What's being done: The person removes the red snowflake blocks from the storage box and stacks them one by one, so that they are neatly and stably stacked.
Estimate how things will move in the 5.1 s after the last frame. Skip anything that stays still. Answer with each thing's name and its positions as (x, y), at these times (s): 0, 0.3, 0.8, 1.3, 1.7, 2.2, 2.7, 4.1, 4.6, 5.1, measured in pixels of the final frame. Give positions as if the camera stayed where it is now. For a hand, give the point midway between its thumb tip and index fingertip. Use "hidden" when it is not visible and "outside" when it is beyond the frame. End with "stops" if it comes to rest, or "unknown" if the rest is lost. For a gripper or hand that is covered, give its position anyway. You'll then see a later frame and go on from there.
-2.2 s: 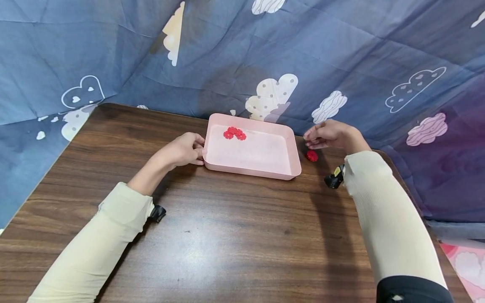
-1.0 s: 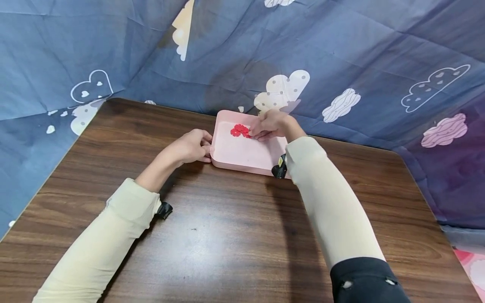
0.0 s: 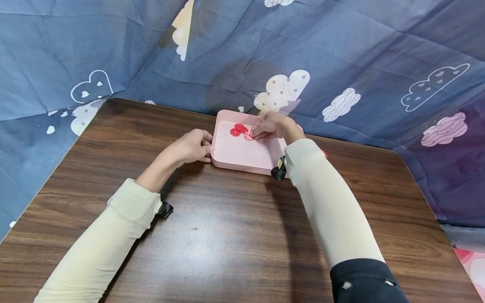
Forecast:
red snowflake block: (249, 136) (251, 136) (264, 133) (281, 130) (300, 131) (317, 140) (326, 149) (323, 154) stops
right hand: (259, 134) (262, 133) (274, 131) (291, 128) (309, 130) (328, 138) (338, 147) (323, 135) (274, 127) (254, 132)

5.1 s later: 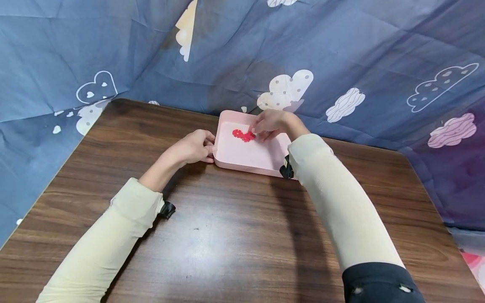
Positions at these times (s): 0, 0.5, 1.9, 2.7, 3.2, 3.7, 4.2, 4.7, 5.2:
red snowflake block: (251, 134) (254, 138) (276, 135) (309, 135) (325, 142) (326, 150) stops
right hand: (257, 132) (262, 138) (284, 134) (317, 134) (333, 141) (337, 149) (339, 151) (329, 143) (299, 133)

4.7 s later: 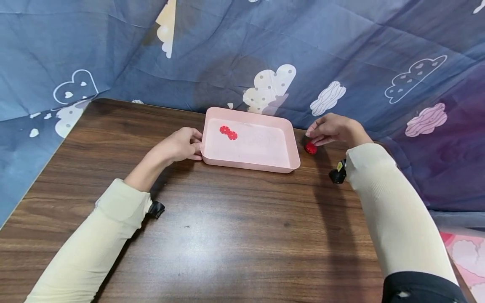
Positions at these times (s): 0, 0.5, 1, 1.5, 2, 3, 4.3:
red snowflake block: (232, 135) (232, 135) (232, 135) (232, 135) (231, 134) (246, 133) (293, 129)
right hand: (314, 136) (285, 128) (257, 133) (241, 133) (240, 134) (256, 131) (301, 128)

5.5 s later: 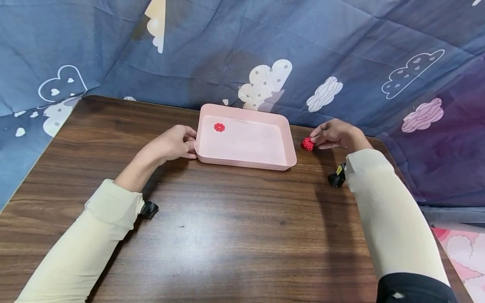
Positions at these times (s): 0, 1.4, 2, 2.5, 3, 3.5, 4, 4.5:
red snowflake block: (219, 127) (219, 127) (217, 127) (217, 128) (220, 128) (229, 126) (241, 125) (262, 122)
right hand: (319, 140) (252, 130) (227, 126) (227, 129) (232, 127) (241, 124) (254, 123) (273, 121)

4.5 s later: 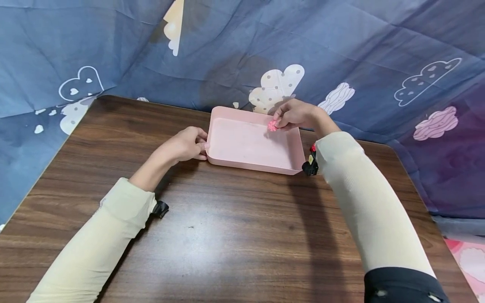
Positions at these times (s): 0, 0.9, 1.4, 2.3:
red snowflake block: (273, 125) (308, 131) (320, 142) (317, 145)
right hand: (283, 125) (318, 131) (331, 142) (325, 141)

